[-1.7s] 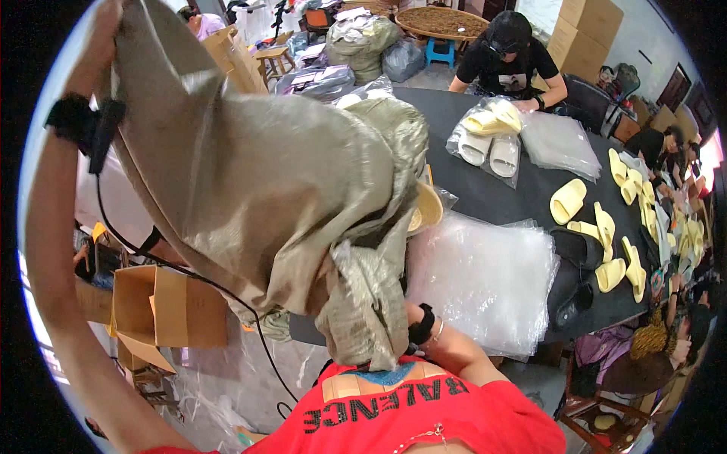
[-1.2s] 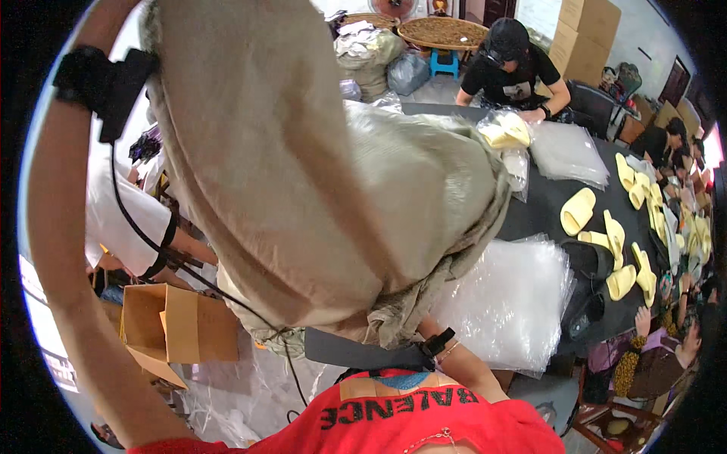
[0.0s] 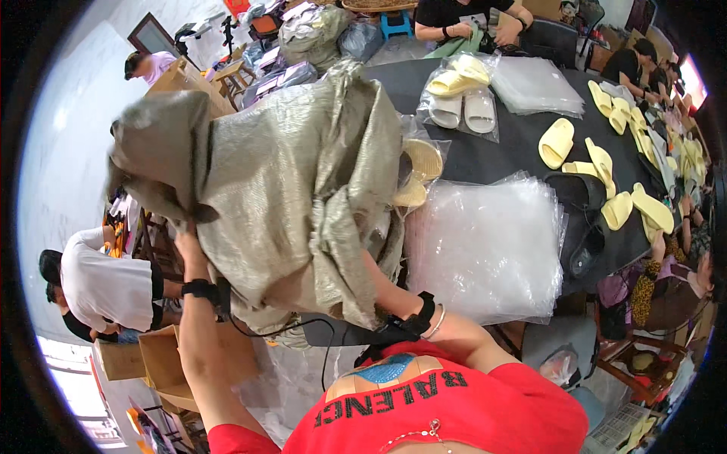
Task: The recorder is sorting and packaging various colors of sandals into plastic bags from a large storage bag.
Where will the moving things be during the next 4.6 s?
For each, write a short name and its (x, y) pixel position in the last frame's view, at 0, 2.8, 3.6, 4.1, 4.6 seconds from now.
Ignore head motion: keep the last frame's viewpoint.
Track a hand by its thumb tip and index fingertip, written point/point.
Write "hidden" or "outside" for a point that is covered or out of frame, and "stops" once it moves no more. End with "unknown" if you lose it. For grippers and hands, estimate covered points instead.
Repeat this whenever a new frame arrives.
large gray-green woven sack: (284, 199) hidden (254, 196) (257, 189) (259, 187)
pair of light gray sandals: hidden (462, 198) (452, 209) (452, 209) (468, 222)
clear plastic bag: hidden (462, 207) (448, 216) (448, 216) (463, 229)
right hand: (330, 263)/(326, 238) (365, 204)/(375, 170) (311, 267)/(298, 247) (348, 265)/(334, 251) (469, 250)/(492, 248)

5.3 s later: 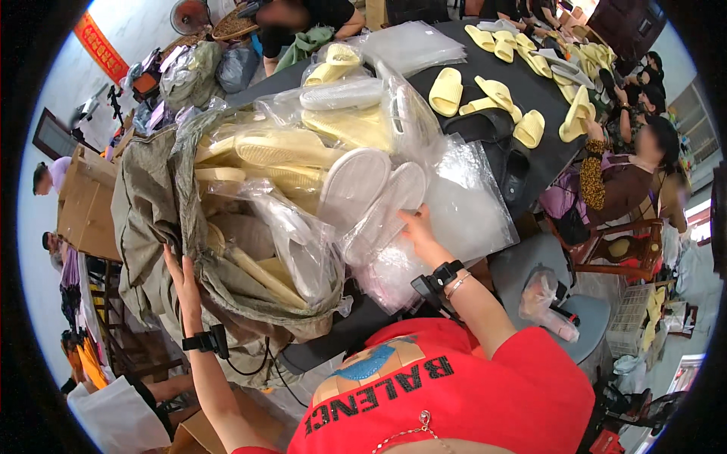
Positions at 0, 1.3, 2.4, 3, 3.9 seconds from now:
large gray-green woven sack: (176, 227) (209, 282) (192, 286) (195, 246) (276, 217)
pair of light gray sandals: (409, 116) (409, 116) (409, 116) (409, 116) (453, 103)
pair of light gray sandals: (373, 202) (386, 193) (301, 178) (300, 174) (309, 202)
clear plastic bag: (411, 116) (411, 116) (411, 116) (411, 116) (451, 104)
clear plastic bag: (373, 207) (389, 200) (303, 181) (297, 181) (309, 214)
left hand: (183, 257)/(164, 245) (375, 196)/(318, 178) (234, 272)/(224, 276) (222, 304)/(201, 316) (359, 204)/(356, 181)
right hand: (398, 210)/(415, 203) (415, 205)/(405, 189) (330, 154)/(335, 138) (318, 164)/(321, 126) (479, 98)/(483, 68)

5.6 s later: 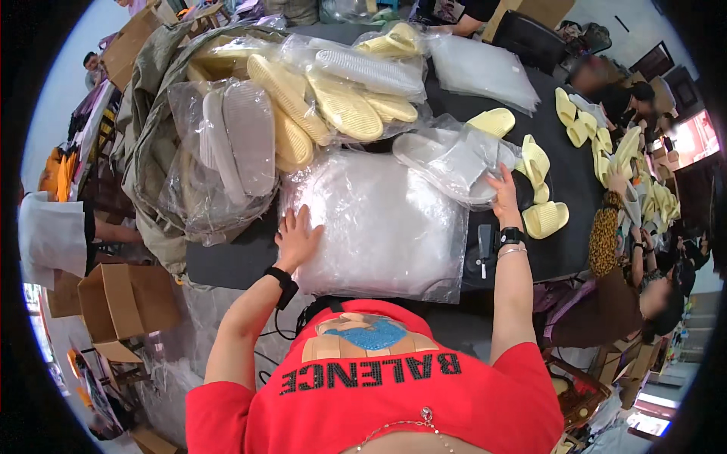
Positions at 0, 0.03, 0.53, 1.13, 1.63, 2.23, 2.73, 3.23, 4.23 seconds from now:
pair of light gray sandals: (454, 162) (455, 162) (458, 199) (390, 237) (390, 226) (395, 226) (395, 223) (376, 226) (413, 219)
clear plastic bag: (454, 162) (455, 162) (458, 199) (387, 235) (387, 226) (389, 226) (388, 222) (383, 224) (378, 222)
left hand: (321, 231)/(303, 207) (321, 231)/(303, 207) (308, 215)/(296, 199) (350, 196)/(343, 192) (320, 202)/(330, 197) (347, 225)/(339, 194) (369, 253)/(386, 232) (362, 231)/(375, 219) (406, 223)/(404, 214)
right hand: (488, 176)/(496, 162) (490, 176)/(498, 162) (515, 231)/(524, 203) (464, 220)/(460, 222) (465, 212)/(462, 212) (454, 244)/(451, 245) (453, 253)/(452, 250) (461, 254)/(459, 257) (449, 268)/(463, 257)

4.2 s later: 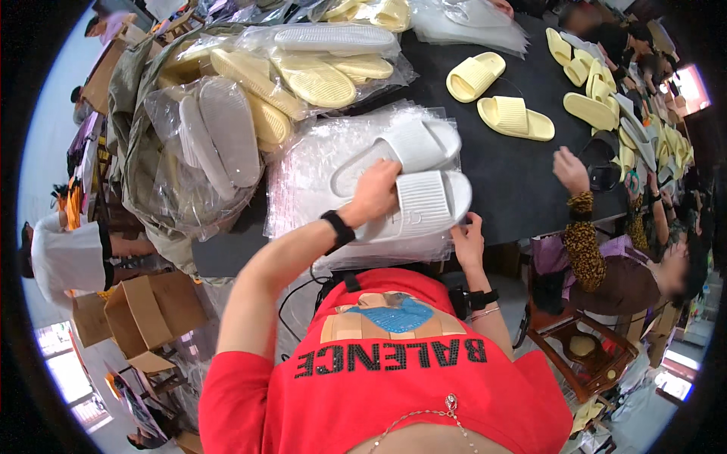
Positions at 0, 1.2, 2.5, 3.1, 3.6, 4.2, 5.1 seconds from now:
pair of light gray sandals: (409, 179) (315, 170) (559, 126) stops
pair of light gray sandals: (219, 134) (219, 134) (219, 134) (215, 141) (311, 152) (356, 197) (378, 180)
clear plastic bag: (375, 187) (378, 189) (364, 186) (355, 189) (377, 206) hidden hidden
clear plastic bag: (207, 148) (207, 148) (207, 148) (205, 149) (310, 157) (362, 194) (372, 185)
left hand: (397, 184)/(394, 175) (301, 181)/(305, 171) (304, 186)/(302, 175) (206, 155)/(174, 155) (275, 200)/(271, 183) (302, 211)/(304, 200) (318, 191)/(308, 186)
right hand: (453, 226)/(468, 214) (403, 237)/(408, 201) (498, 163)/(512, 149) (405, 233)/(406, 199) (407, 212)/(407, 191) (402, 191)/(413, 182) (431, 164)/(436, 149)

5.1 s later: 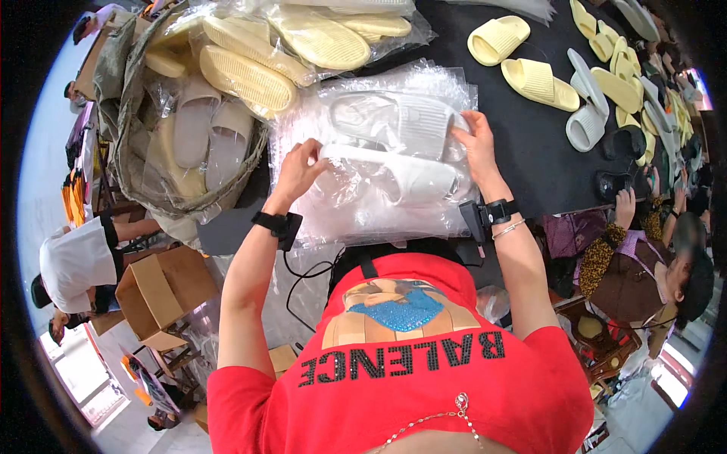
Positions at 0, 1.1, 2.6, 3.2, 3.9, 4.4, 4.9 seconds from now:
pair of light gray sandals: (392, 148) (410, 172) (307, 124) (371, 120) (315, 169) (431, 141) (580, 67)
clear plastic bag: (386, 153) (398, 171) (398, 154) (380, 160) (378, 151) stops
left hand: (326, 161)/(315, 155) (394, 192)/(401, 167) (286, 161)/(271, 135) (360, 135)/(361, 126) (296, 194)/(299, 178) (402, 153)/(417, 138) (346, 165)/(346, 155)
right hand: (451, 131)/(457, 114) (459, 178)/(463, 170) (405, 217)/(399, 186) (405, 215)/(400, 188) (414, 191)/(416, 154) (472, 178)/(465, 142) (572, 103)/(580, 102)

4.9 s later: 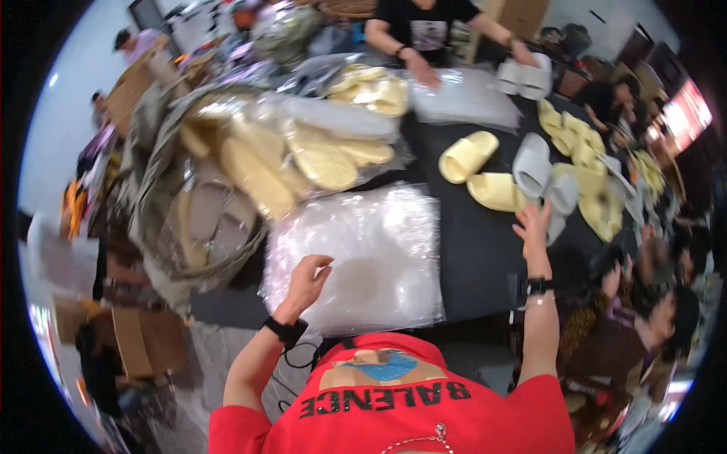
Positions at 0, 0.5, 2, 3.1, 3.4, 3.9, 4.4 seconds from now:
pair of yellow sandals: (267, 159) (267, 159) (351, 263) (372, 253) (376, 251) (373, 248) (364, 262)
clear plastic bag: (267, 159) (267, 159) (364, 245) (387, 243) (388, 243) (386, 241) (385, 249)
left hand: (333, 267)/(333, 259) (298, 241)/(296, 232) (313, 231)/(316, 213) (328, 276)/(335, 270) (336, 252)/(340, 238) (347, 247)/(357, 230) (359, 275)/(358, 255)
right hand: (526, 207)/(536, 203) (385, 287)/(385, 262) (396, 246)/(390, 239) (400, 237)/(412, 211) (403, 230)/(420, 207) (453, 230)/(462, 220) (460, 240)/(465, 233)

